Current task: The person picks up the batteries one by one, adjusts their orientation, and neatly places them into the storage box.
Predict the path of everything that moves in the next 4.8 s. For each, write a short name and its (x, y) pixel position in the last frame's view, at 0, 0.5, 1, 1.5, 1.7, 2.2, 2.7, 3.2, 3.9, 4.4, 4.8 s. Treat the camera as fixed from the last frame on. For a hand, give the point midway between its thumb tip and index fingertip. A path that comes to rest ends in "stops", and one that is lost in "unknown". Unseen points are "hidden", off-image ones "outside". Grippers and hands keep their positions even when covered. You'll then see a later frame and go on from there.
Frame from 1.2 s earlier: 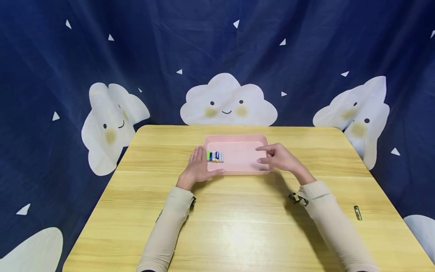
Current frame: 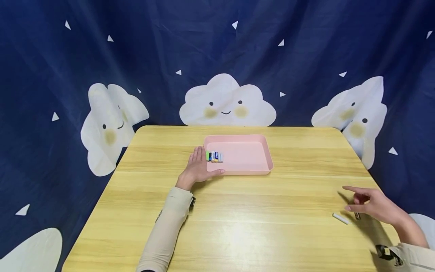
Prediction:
black and gold battery: (356, 213) (356, 213) (355, 211) (354, 208) (351, 202) (329, 181) (292, 166) (262, 154) (234, 152) (229, 157) (226, 158)
right hand: (343, 198) (349, 210) (352, 213) (351, 211) (349, 204) (327, 183) (290, 165) (261, 154) (232, 154) (226, 159) (222, 160)

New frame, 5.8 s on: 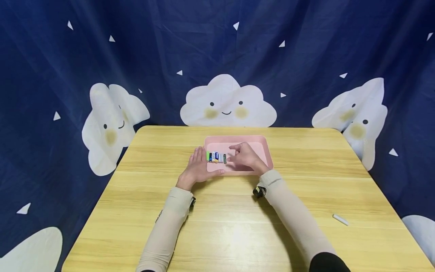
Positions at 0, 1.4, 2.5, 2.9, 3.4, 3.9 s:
white battery: (341, 219) (341, 219) (341, 219) (336, 216) (332, 211) (336, 212)
right hand: (227, 155) (296, 170) (332, 215) (333, 218) (329, 214) (329, 209)

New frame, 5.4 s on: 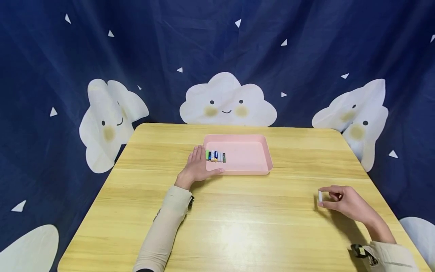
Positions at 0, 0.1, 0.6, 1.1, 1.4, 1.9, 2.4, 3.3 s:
white battery: (320, 197) (316, 192) (286, 169) (259, 152) (245, 151) (232, 155) (228, 158) (227, 157)
right hand: (318, 198) (314, 193) (285, 168) (258, 153) (244, 151) (231, 156) (226, 160) (223, 159)

